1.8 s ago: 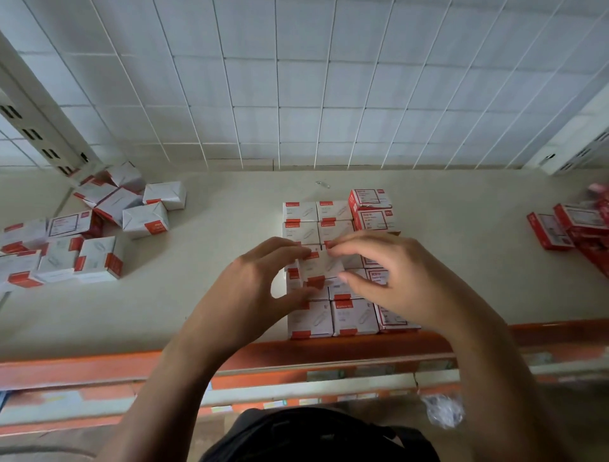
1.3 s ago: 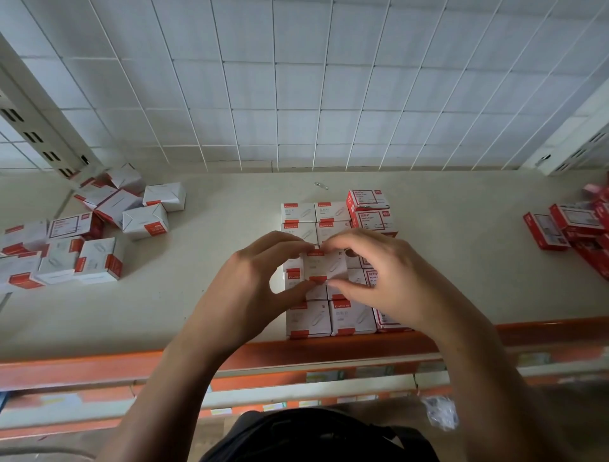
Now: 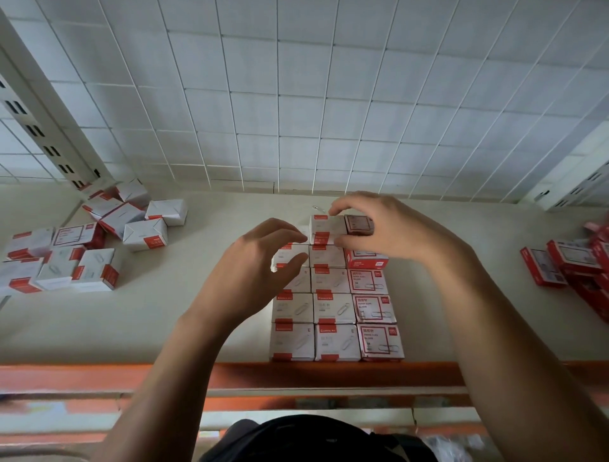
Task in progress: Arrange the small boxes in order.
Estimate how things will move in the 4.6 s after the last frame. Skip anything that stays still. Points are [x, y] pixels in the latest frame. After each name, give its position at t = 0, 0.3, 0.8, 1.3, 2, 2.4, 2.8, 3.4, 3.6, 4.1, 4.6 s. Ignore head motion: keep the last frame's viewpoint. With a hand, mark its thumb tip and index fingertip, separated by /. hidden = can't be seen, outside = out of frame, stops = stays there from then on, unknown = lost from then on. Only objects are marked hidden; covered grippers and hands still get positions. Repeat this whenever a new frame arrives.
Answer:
small white and red paper clip box: [60, 267] [60, 267] [60, 267] [60, 267] [83, 288] [187, 286] [304, 309] [318, 315] stops
small white and red paper clip box: [96, 269] [96, 269] [96, 269] [96, 269] [100, 294] [228, 283] [347, 293] [328, 283] [316, 275] [285, 257] [289, 223]
left hand: [305, 255]/[305, 238] [321, 271]/[319, 252] [199, 290]/[198, 268] [30, 308]/[30, 278] [68, 308]/[66, 280] [172, 310]/[171, 275] [305, 333]/[306, 294] [324, 307]/[315, 266] [306, 296]/[304, 256] [275, 277]/[279, 236] [263, 258]/[266, 231]
right hand: [336, 241]/[330, 214] [353, 263]/[347, 215] [222, 272]/[220, 237] [83, 298]/[80, 258] [91, 313]/[97, 275] [216, 306]/[230, 261] [336, 315]/[349, 267] [332, 308]/[340, 270] [334, 296]/[333, 275] [295, 269]/[287, 244] [298, 229]/[291, 213]

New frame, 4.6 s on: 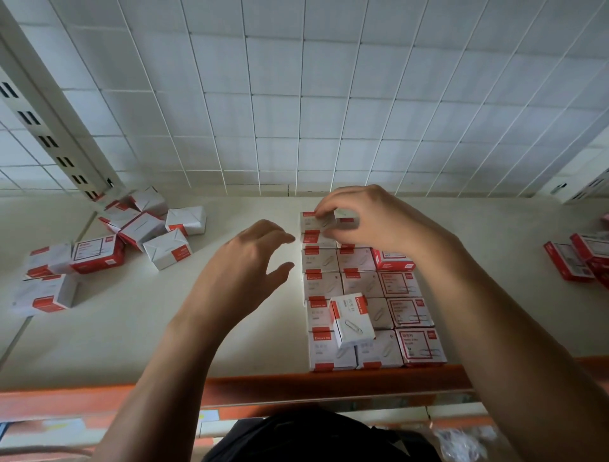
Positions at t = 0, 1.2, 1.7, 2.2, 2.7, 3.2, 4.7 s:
small white and red paper clip box: [351, 319] [350, 314] [350, 313] [346, 303] [353, 266] [358, 254] [365, 251]
left hand: [293, 264]/[295, 236] [333, 312]/[341, 293] [333, 327]/[337, 299] [343, 328]/[336, 288] [340, 296]/[334, 254] [333, 268]/[333, 246] [355, 265]/[364, 252]
right hand: [326, 232]/[317, 216] [355, 344]/[350, 300] [365, 340]/[355, 295] [359, 327]/[352, 293] [366, 285]/[353, 257] [366, 268]/[355, 245] [393, 265]/[384, 219]

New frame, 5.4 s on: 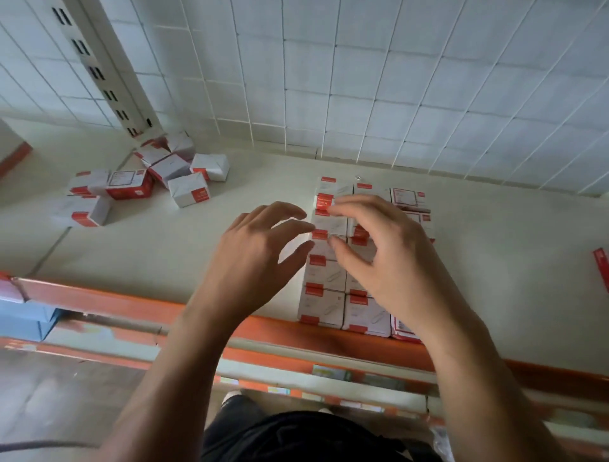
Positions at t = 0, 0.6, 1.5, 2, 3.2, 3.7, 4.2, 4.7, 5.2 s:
small white and red paper clip box: [83, 211] [93, 218] [108, 229] [247, 251] [327, 276] stops
small white and red paper clip box: [189, 190] [189, 190] [193, 215] [314, 233] [338, 222] [317, 201] [315, 209] [319, 206] [330, 203]
left hand: [310, 242]/[310, 229] [97, 230]/[97, 209] [113, 238]/[118, 211] [250, 263]/[259, 235] [330, 233]/[325, 196] [301, 220]/[309, 176] [296, 205]/[308, 166] [309, 221]/[309, 187] [307, 214]/[307, 171]
right hand: [334, 239]/[332, 208] [120, 220]/[119, 194] [183, 229]/[185, 198] [295, 248]/[314, 208] [351, 243]/[348, 200] [320, 216]/[323, 179] [322, 217]/[322, 169] [327, 221]/[329, 191] [332, 219]/[330, 190]

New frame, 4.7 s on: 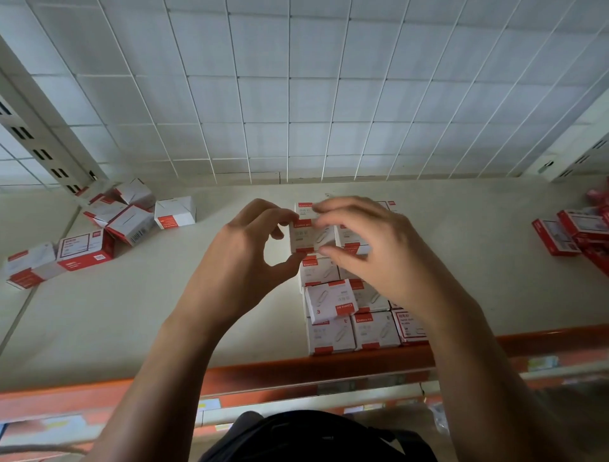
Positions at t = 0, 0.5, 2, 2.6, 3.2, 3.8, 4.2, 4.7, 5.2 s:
small white and red paper clip box: [330, 300] [330, 300] [330, 300] [330, 300] [335, 302] [355, 286] [353, 285] [363, 270] [361, 263]
left hand: [306, 252]/[298, 218] [304, 247]/[293, 203] [311, 250]/[317, 231] [321, 290]/[321, 265] [328, 326]/[329, 284] [360, 319]/[343, 277] [345, 313]/[346, 270] [344, 296]/[342, 256] [341, 286]/[339, 256]
right hand: [323, 249]/[318, 219] [325, 245]/[316, 217] [349, 252]/[342, 219] [357, 287]/[344, 252] [348, 315]/[341, 280] [365, 293]/[358, 257] [371, 304]/[363, 267] [378, 291]/[370, 263] [378, 275]/[368, 256]

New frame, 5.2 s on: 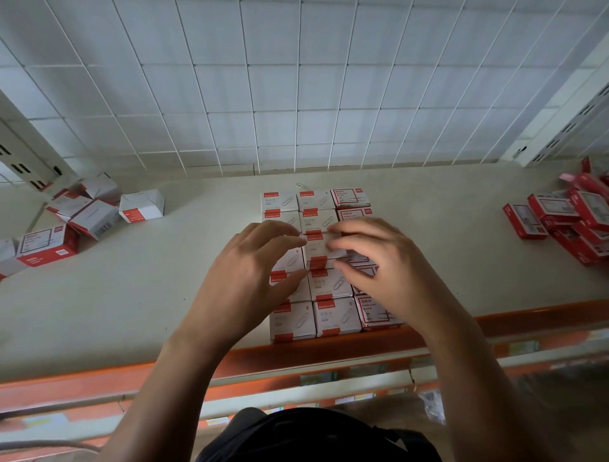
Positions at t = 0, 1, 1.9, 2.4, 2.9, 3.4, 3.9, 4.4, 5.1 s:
small white and red paper clip box: [9, 257] [9, 257] outside outside [73, 273] [254, 279] [274, 286] [282, 289] [282, 289]
small red box with white label: [47, 245] [47, 245] [47, 245] [44, 248] [161, 249] [317, 261] [330, 257] [316, 250] [379, 248]
left hand: [302, 272]/[300, 243] [255, 277]/[246, 261] [1, 272]/outside outside [92, 291]/[91, 249] [265, 297]/[271, 255] [290, 296]/[290, 252] [306, 273]/[300, 234] [337, 258]/[331, 228]
right hand: [339, 261]/[331, 242] [287, 262]/[276, 233] [36, 266]/[22, 242] [52, 260]/[28, 232] [164, 270]/[153, 228] [313, 286]/[315, 234] [328, 280]/[328, 233] [323, 273]/[322, 230] [389, 263]/[380, 236]

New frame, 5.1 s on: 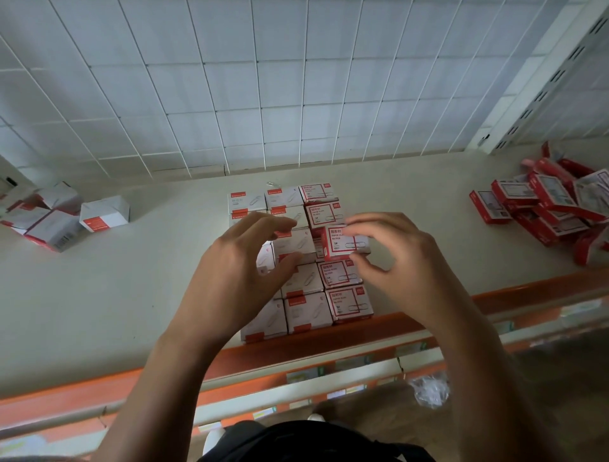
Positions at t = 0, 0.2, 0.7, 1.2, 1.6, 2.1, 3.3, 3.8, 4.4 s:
small white and red paper clip box: [246, 289] [246, 289] [246, 289] [239, 288] [225, 283] [244, 257] [255, 253] stops
small white and red paper clip box: [105, 213] [105, 213] [105, 213] [105, 213] [105, 213] [105, 213] [105, 213] [105, 213] [109, 227]
left hand: [301, 254]/[295, 224] [297, 253]/[292, 227] [262, 267]/[255, 245] [237, 311]/[235, 271] [218, 306]/[212, 266] [211, 283]/[206, 237] [210, 265]/[209, 240] [66, 269]/[60, 244] [40, 250]/[56, 204]
right hand: [356, 255]/[346, 229] [347, 257]/[339, 230] [332, 250]/[325, 225] [266, 277]/[260, 247] [244, 300]/[242, 268] [260, 270]/[253, 243] [232, 236]/[235, 202] [87, 240]/[77, 219] [85, 241]/[94, 210]

